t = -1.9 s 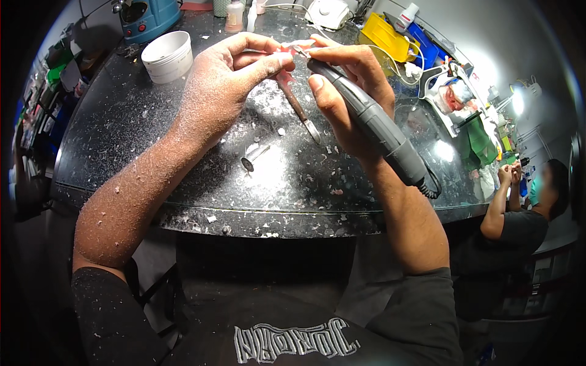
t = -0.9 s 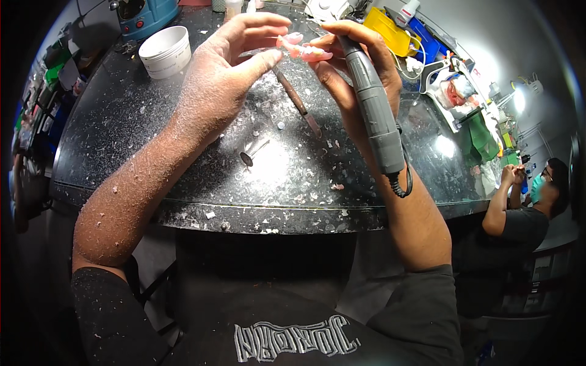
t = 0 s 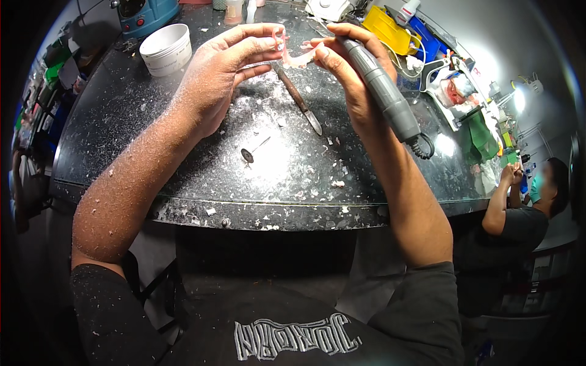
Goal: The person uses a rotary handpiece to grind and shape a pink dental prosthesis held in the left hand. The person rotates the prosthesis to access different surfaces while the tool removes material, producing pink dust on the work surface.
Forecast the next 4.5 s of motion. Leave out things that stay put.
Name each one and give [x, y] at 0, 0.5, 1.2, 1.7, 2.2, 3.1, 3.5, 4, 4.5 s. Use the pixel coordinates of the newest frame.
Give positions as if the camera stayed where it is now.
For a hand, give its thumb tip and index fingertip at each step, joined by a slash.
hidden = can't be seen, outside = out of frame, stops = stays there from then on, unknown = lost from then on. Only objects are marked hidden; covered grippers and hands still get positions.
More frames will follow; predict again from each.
pink dental prosthesis: [293, 59] [302, 61] [296, 47] [293, 52] [290, 51] [272, 45] [272, 45] [289, 45] [292, 58]
gray rotary handpiece: [377, 82] [382, 83] [394, 102] [391, 99] [388, 98] [396, 91] [390, 91] [386, 96] [383, 99]
left hand: [271, 42]/[278, 35] [280, 48]/[290, 38] [282, 52]/[285, 36] [280, 56]/[280, 39] [281, 57]/[280, 42] [282, 56]/[284, 37] [280, 58]/[281, 41] [284, 57]/[279, 41] [291, 56]/[283, 42]
right hand: [321, 54]/[331, 29] [328, 47]/[335, 25] [330, 61]/[332, 36] [321, 64]/[323, 41] [316, 66]/[317, 44] [330, 63]/[322, 46] [325, 62]/[321, 47] [322, 66]/[321, 45] [324, 65]/[324, 41]

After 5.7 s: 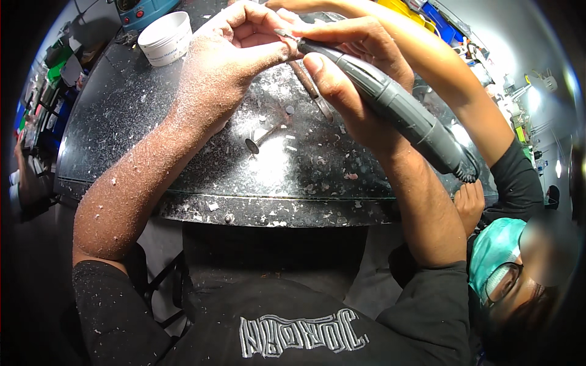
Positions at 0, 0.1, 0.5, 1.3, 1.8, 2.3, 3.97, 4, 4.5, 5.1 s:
pink dental prosthesis: [289, 33] [289, 36] [287, 33] [290, 34] [294, 31] [289, 35] [332, 40] [335, 40] [323, 29] [316, 16]
gray rotary handpiece: [386, 97] [384, 101] [381, 104] [382, 106] [382, 111] [384, 110] [408, 77] [409, 76] [415, 89] [371, 107]
left hand: [279, 49]/[277, 30] [277, 52]/[275, 33] [289, 54]/[281, 39] [290, 55]/[283, 40] [291, 57]/[284, 37] [293, 55]/[282, 38] [288, 39]/[284, 32] [288, 37]/[284, 30] [294, 53]/[292, 45] [290, 46]/[289, 35]
right hand: [309, 60]/[314, 30] [307, 65]/[314, 35] [305, 75]/[309, 45] [306, 76]/[311, 45] [307, 79]/[311, 48] [308, 78]/[315, 43] [343, 34]/[355, 9] [346, 33]/[358, 8] [374, 24]/[373, 1] [312, 63]/[321, 35]

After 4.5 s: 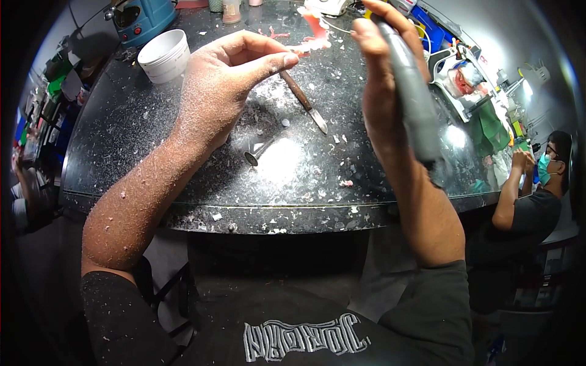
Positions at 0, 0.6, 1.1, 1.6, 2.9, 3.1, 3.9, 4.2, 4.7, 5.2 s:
pink dental prosthesis: [315, 37] [306, 24] [307, 25] [307, 26] [307, 23] [306, 21] [305, 60] [304, 64] [297, 40] [291, 35]
gray rotary handpiece: [408, 88] [366, 109] [365, 110] [364, 110] [368, 106] [401, 105] [378, 87] [373, 91] [375, 80] [375, 71]
left hand: [288, 62]/[286, 54] [284, 55]/[282, 45] [283, 55]/[280, 46] [283, 55]/[281, 47] [277, 51]/[274, 44] [271, 44]/[268, 38] [285, 64]/[289, 71] [288, 74]/[292, 83] [276, 46]/[275, 46] [270, 47]/[272, 47]
right hand: [363, 27]/[361, 4] [305, 70]/[311, 42] [300, 77]/[310, 46] [304, 76]/[308, 46] [299, 76]/[307, 45] [333, 54]/[348, 23] [319, 51]/[330, 23] [317, 53]/[327, 24] [318, 47]/[325, 23] [318, 53]/[323, 31]

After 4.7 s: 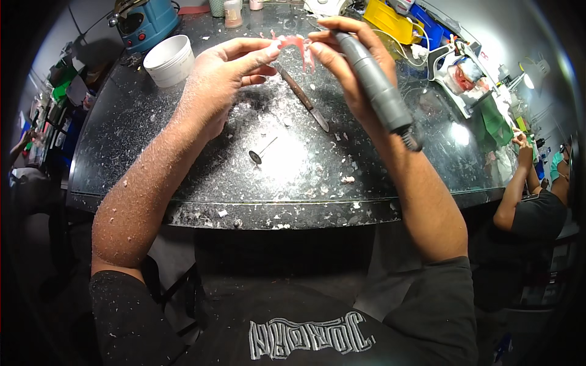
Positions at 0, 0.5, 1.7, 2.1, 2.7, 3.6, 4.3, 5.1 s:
pink dental prosthesis: [295, 43] [289, 39] [294, 33] [288, 30] [288, 40] [286, 27] [285, 41] [293, 40]
gray rotary handpiece: [372, 79] [372, 70] [380, 70] [389, 77] [387, 84] [385, 81] [382, 87] [392, 81]
left hand: [275, 50]/[274, 49] [270, 51]/[272, 51] [274, 50]/[276, 45] [275, 51]/[275, 47] [256, 43]/[268, 54] [264, 46]/[272, 41] [277, 51]/[279, 41] [265, 43]/[275, 43]
right hand: [315, 50]/[321, 26] [316, 55]/[320, 34] [323, 44]/[326, 28] [330, 43]/[331, 20] [330, 46]/[332, 22] [321, 49]/[328, 26] [313, 56]/[318, 33] [337, 33]/[342, 12]

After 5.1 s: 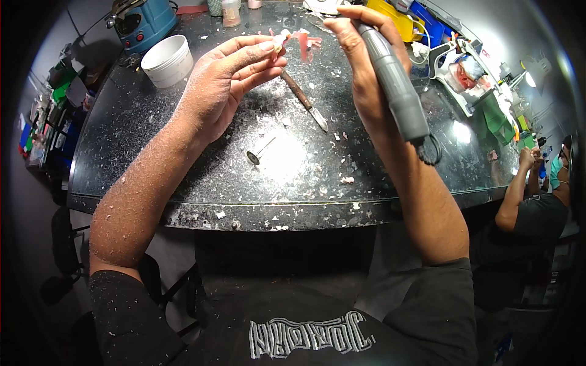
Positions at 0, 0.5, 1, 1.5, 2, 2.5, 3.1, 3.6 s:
pink dental prosthesis: [293, 38] [294, 38] [287, 52] [267, 43] [288, 48] [281, 46] [287, 49] [298, 49]
gray rotary handpiece: [394, 81] [386, 72] [381, 80] [417, 60] [390, 79] [400, 82] [386, 83] [392, 80]
left hand: [264, 42]/[275, 42] [271, 43]/[275, 58] [278, 50]/[284, 44] [258, 32]/[262, 30] [282, 49]/[288, 37] [274, 44]/[278, 35] [282, 49]/[290, 36] [287, 58]/[288, 39]
right hand: [338, 31]/[342, 10] [322, 43]/[332, 22] [319, 41]/[329, 15] [368, 23]/[369, 18] [319, 49]/[329, 20] [331, 43]/[333, 17] [319, 48]/[324, 19] [324, 43]/[334, 12]

